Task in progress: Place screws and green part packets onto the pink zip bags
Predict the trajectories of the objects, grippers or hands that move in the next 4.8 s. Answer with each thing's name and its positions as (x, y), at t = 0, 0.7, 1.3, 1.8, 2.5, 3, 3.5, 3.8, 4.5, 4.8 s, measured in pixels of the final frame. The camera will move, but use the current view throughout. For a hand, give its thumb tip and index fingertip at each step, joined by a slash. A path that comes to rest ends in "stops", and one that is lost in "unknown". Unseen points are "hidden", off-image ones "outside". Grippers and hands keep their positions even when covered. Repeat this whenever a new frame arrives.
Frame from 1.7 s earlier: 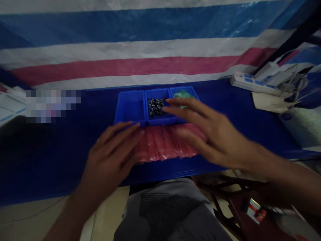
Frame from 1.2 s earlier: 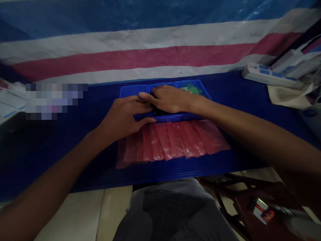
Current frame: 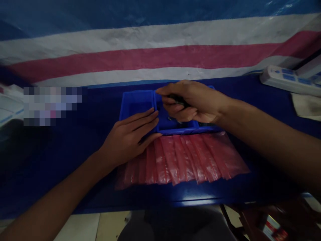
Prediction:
handful of black and silver screws: (178, 100) (177, 127) (177, 149) stops
small bunch of black and silver screws: hidden (167, 108) (167, 108) (167, 108) (168, 125) (164, 123) hidden hidden hidden hidden
right hand: (155, 90)/(173, 101) (166, 145)/(175, 147) (171, 115)/(167, 119) (167, 110)/(163, 114) (167, 117)/(172, 125) (164, 115)/(162, 123) (149, 117)/(141, 115) (147, 122)/(147, 122) (159, 144)/(162, 145) (147, 136)/(165, 129)

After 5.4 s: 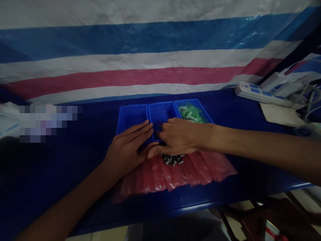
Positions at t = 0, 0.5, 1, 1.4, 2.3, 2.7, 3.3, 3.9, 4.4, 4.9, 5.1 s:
bunch of green part packets: (191, 114) (191, 114) (191, 114) (191, 114) (191, 114) (191, 114) (191, 114) (196, 118) (128, 168) (136, 175) (148, 174)
left hand: (156, 141)/(156, 132) (154, 141)/(157, 133) (157, 141)/(155, 133) (158, 141)/(156, 132) (156, 143)/(157, 136) (156, 145)/(157, 137) (148, 142)/(160, 133) (151, 143)/(160, 133) (134, 169)/(119, 131) (117, 170)/(125, 155) (127, 169)/(139, 159)
right hand: (147, 154)/(168, 144) (147, 145)/(167, 140) (173, 148)/(180, 150) (181, 142)/(185, 147) (196, 143)/(197, 151) (167, 154)/(166, 142) unknown

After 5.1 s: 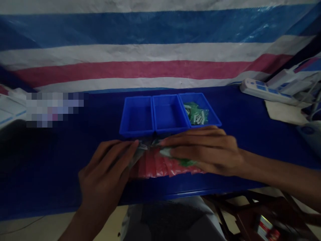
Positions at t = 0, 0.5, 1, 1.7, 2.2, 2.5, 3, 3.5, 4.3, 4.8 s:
bunch of green part packets: (151, 151) (149, 157) (154, 156) (170, 145) (167, 146) (170, 144) (161, 153) stops
bunch of green part packets: (196, 114) (196, 114) (196, 114) (196, 114) (196, 114) (196, 114) (196, 114) (203, 124) (217, 144) (213, 143)
left hand: (130, 154)/(141, 145) (134, 163)/(137, 152) (124, 169)/(138, 157) (155, 172)/(162, 155) (149, 182)/(166, 170) (173, 176)/(187, 161) (199, 187)/(205, 168) (206, 179)/(195, 157) (186, 154)/(195, 148) (204, 155)/(212, 147)
right hand: (178, 157)/(168, 156) (160, 158)/(154, 160) (173, 160)/(165, 159) (200, 149)/(190, 147) (186, 138)/(189, 132) (194, 139)/(192, 124) (193, 131)/(186, 121) unknown

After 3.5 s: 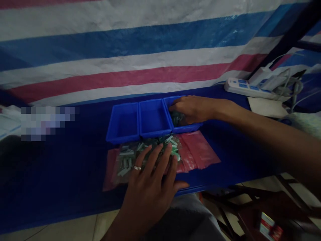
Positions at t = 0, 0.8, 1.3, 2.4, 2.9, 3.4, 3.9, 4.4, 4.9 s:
bunch of green part packets: (185, 126) (197, 144) (193, 144) (194, 150) stops
bunch of green part packets: hidden (179, 116) (179, 116) (179, 116) (178, 115) (181, 98) (171, 149) (165, 152) (168, 150)
left hand: (185, 179)/(176, 159) (164, 156)/(172, 150) (182, 156)/(190, 148) (128, 160)/(133, 149) (114, 162)/(123, 158) (119, 159)/(125, 155) (120, 162)/(123, 160) (117, 171)/(121, 169) (141, 161)/(152, 159)

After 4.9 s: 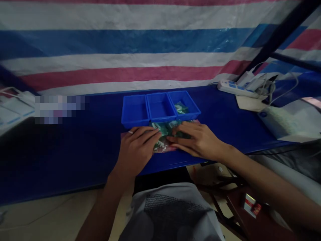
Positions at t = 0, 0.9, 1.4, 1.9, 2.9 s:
green part packet: (181, 108) (178, 106) (181, 101) (158, 128) (166, 126)
left hand: (154, 135)/(162, 134) (131, 142)/(138, 141) (124, 144)/(131, 139) (149, 130)/(150, 123) (151, 141)/(156, 136)
right hand: (172, 143)/(167, 138) (180, 111)/(167, 98) (180, 102)/(177, 106) (169, 130)/(162, 133) (172, 125)/(168, 125)

